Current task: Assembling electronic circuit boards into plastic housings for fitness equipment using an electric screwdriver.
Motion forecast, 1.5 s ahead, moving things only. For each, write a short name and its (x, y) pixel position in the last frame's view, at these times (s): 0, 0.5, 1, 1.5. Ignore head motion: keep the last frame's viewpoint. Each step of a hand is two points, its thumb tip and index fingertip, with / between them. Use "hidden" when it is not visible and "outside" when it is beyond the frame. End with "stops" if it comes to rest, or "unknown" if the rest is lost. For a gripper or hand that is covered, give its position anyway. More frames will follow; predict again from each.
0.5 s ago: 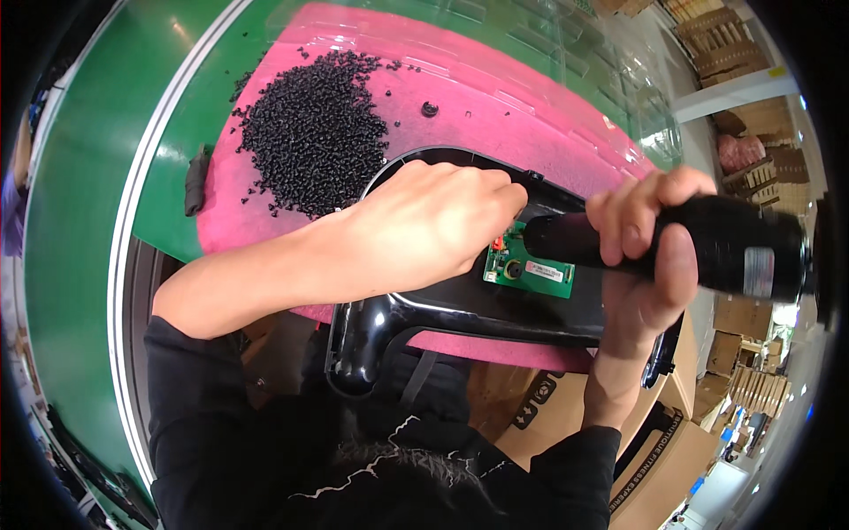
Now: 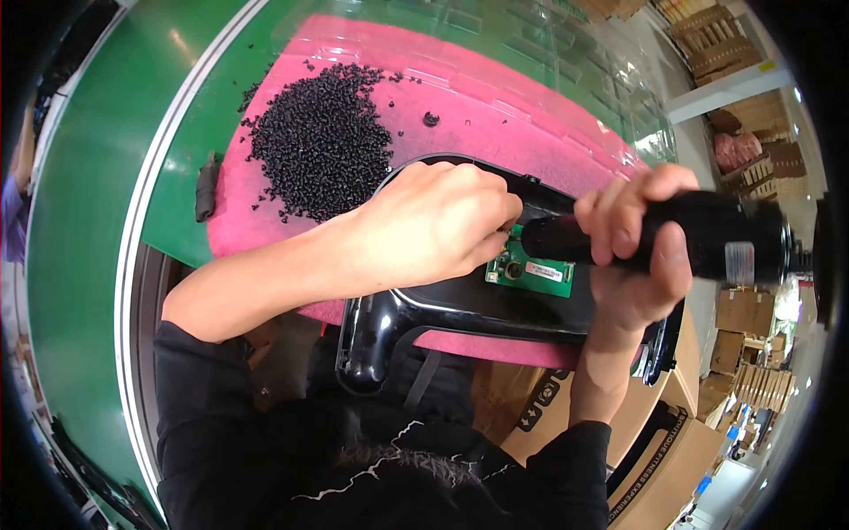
black electric screwdriver: (666, 238) (670, 279) (682, 276) (659, 291)
left hand: (492, 234)/(494, 218) (503, 248)/(510, 231) (500, 245)/(514, 229) (512, 223)/(501, 216)
right hand: (675, 232)/(657, 179) (756, 295)/(743, 254) (738, 278)/(710, 233) (687, 328)/(668, 247)

